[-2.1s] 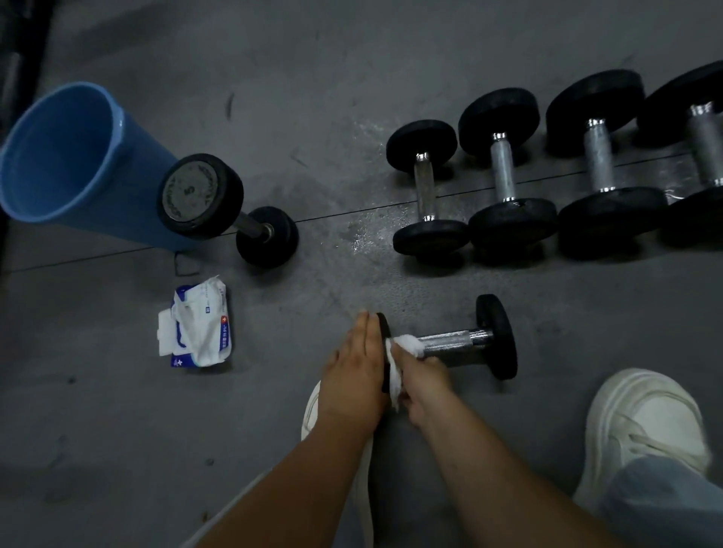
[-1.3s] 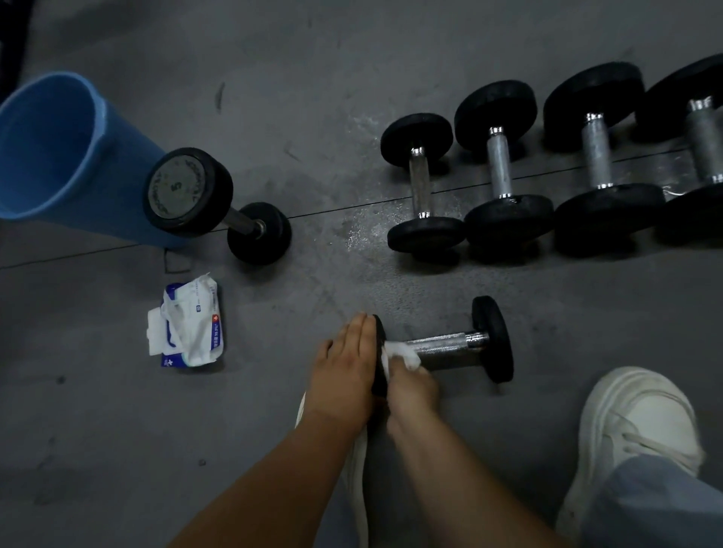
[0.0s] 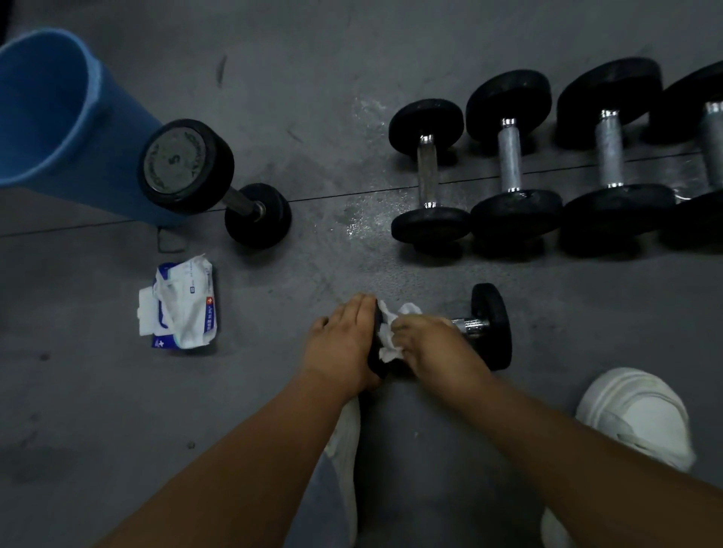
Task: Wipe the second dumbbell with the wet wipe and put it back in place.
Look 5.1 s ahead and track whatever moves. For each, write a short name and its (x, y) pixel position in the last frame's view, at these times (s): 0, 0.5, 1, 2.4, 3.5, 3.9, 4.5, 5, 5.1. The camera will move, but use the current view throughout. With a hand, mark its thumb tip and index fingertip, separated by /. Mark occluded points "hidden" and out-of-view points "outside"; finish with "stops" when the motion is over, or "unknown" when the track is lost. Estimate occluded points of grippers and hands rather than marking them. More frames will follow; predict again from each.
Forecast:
white wet wipe: (392, 330) (386, 341) (383, 346) (395, 338) (386, 340) (380, 354) (380, 334) (394, 333) (385, 337)
right hand: (396, 349)/(392, 352) (388, 340)/(383, 329) (388, 340)/(381, 336) (388, 341)/(382, 329) (386, 338)/(381, 329) (388, 351)/(388, 306) (383, 336)/(381, 317) (388, 381)/(376, 332) (386, 357)/(378, 315)

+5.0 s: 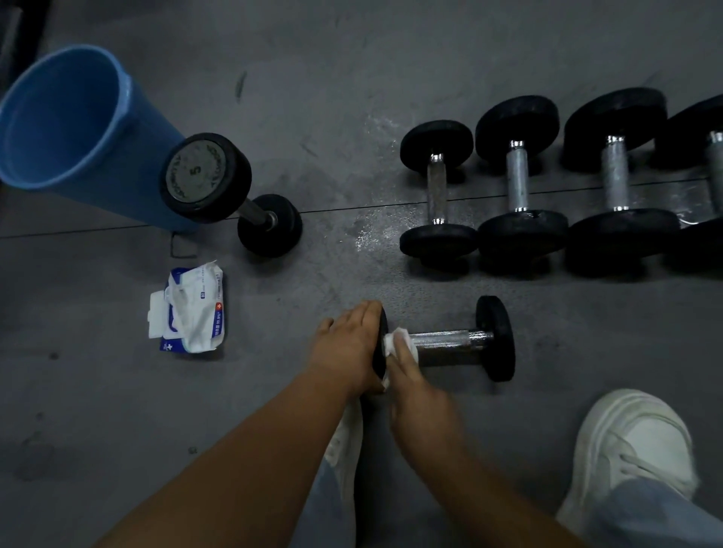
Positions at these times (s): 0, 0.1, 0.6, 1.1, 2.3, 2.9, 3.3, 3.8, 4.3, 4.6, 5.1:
white wet wipe: (399, 346) (390, 349) (393, 334) hidden hidden hidden hidden hidden (395, 352) (467, 374) (477, 334)
right hand: (392, 393)/(381, 344) (391, 369)/(383, 327) (396, 338)/(392, 327) (396, 360)/(395, 314) (396, 373)/(394, 320) (400, 359)/(396, 314) (399, 361)/(397, 314) (399, 365)/(395, 313) (399, 357)/(386, 339) (480, 369)/(465, 361) (454, 332)/(459, 324)

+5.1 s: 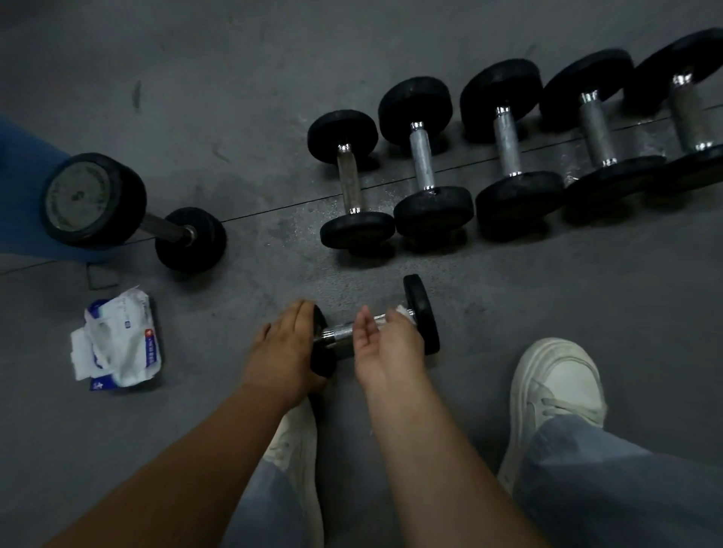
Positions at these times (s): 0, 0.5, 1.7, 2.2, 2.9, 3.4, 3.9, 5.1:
white wet wipe: (401, 314) (386, 313) (379, 323) (373, 362) (388, 326) (385, 319) (387, 309) (354, 322)
right hand: (378, 316)/(384, 307) (390, 339)/(401, 288) (384, 359)/(391, 298) (381, 370)/(368, 355) (380, 316)/(380, 309) (394, 364)/(400, 302) (376, 346)/(385, 301) (360, 343)/(360, 302)

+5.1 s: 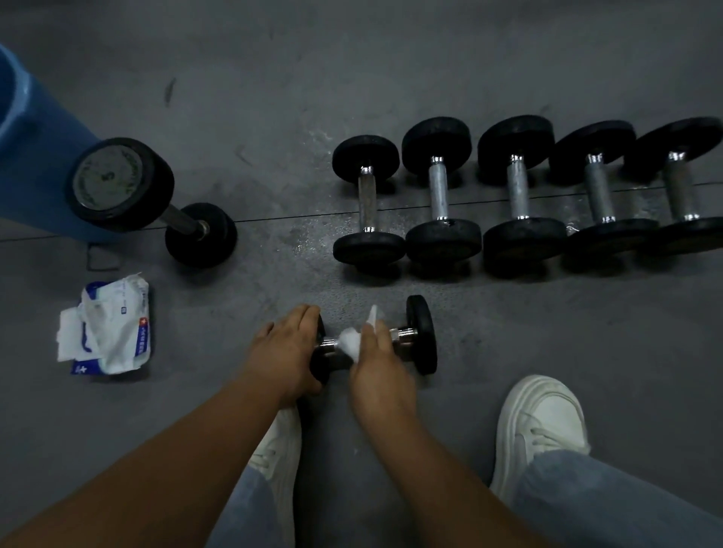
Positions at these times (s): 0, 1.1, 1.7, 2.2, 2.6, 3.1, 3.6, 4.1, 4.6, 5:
white wet wipe: (357, 337) (394, 336) (383, 343) (399, 321) (395, 383) (391, 362) (399, 356) (391, 330) (403, 326) (401, 323)
right hand: (360, 358)/(365, 318) (400, 338)/(395, 335) (383, 366)/(393, 322) (381, 340)/(390, 308) (405, 379)/(386, 362) (394, 349)/(394, 348) (398, 360)/(402, 349) (374, 396)/(387, 343) (393, 348)/(402, 308) (391, 343)/(390, 312)

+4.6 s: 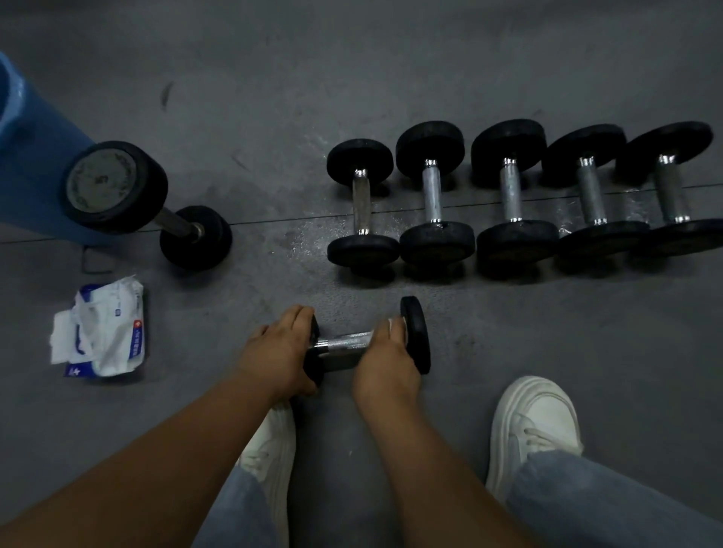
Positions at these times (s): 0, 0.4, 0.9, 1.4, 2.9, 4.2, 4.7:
small black dumbbell with chrome handle: (360, 341) (360, 340) (361, 338) (360, 339) (352, 378) (351, 414) (346, 408)
white wet wipe: (396, 327) (394, 323) (382, 352) (355, 342) (362, 362) (357, 399) (340, 394)
left hand: (319, 391)/(313, 304) (318, 390)/(312, 303) (316, 389)/(311, 301) (316, 386)/(312, 303) (313, 427)/(308, 341) (315, 456)/(306, 359) (305, 431)/(296, 346)
right hand: (386, 348)/(395, 308) (385, 343)/(384, 312) (385, 343)/(386, 337) (348, 348)/(346, 321) (353, 390)/(337, 372) (366, 433)/(347, 376) (353, 440)/(351, 375)

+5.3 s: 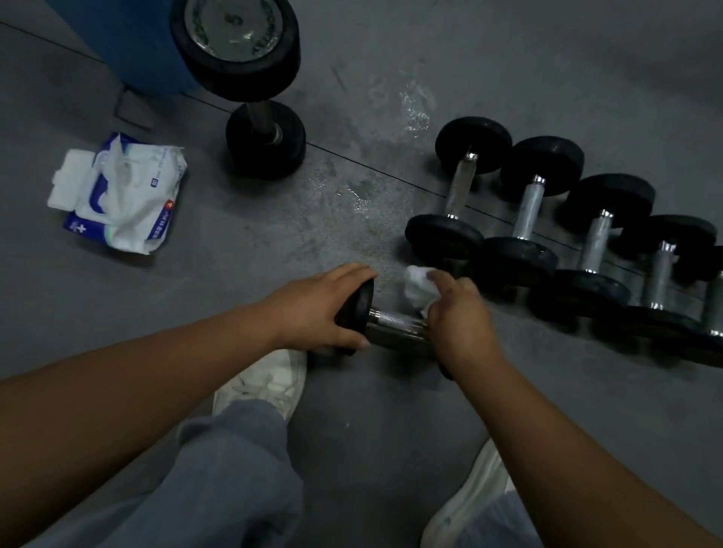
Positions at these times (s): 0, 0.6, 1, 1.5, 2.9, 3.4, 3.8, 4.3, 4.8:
small black dumbbell with chrome handle: (402, 325) (416, 303) (405, 354) (394, 393) (397, 391) (402, 363) (414, 305) (413, 324) (391, 412)
white wet wipe: (421, 288) (422, 282) (380, 331) (410, 368) (395, 363) (384, 334) (417, 291) (419, 306) (392, 382)
left hand: (369, 343)/(378, 264) (361, 329)/(386, 243) (351, 387)/(375, 321) (337, 432)/(370, 333) (341, 430)/(364, 323) (355, 389)/(372, 306) (384, 305)/(385, 254) (377, 342)/(385, 264) (331, 445)/(368, 346)
right hand: (438, 306)/(430, 277) (421, 332)/(416, 277) (382, 373)/(370, 333) (418, 377)/(405, 374) (392, 390)/(383, 375) (382, 365)/(367, 346) (417, 311)/(405, 293) (409, 325)/(400, 293) (386, 409)/(375, 395)

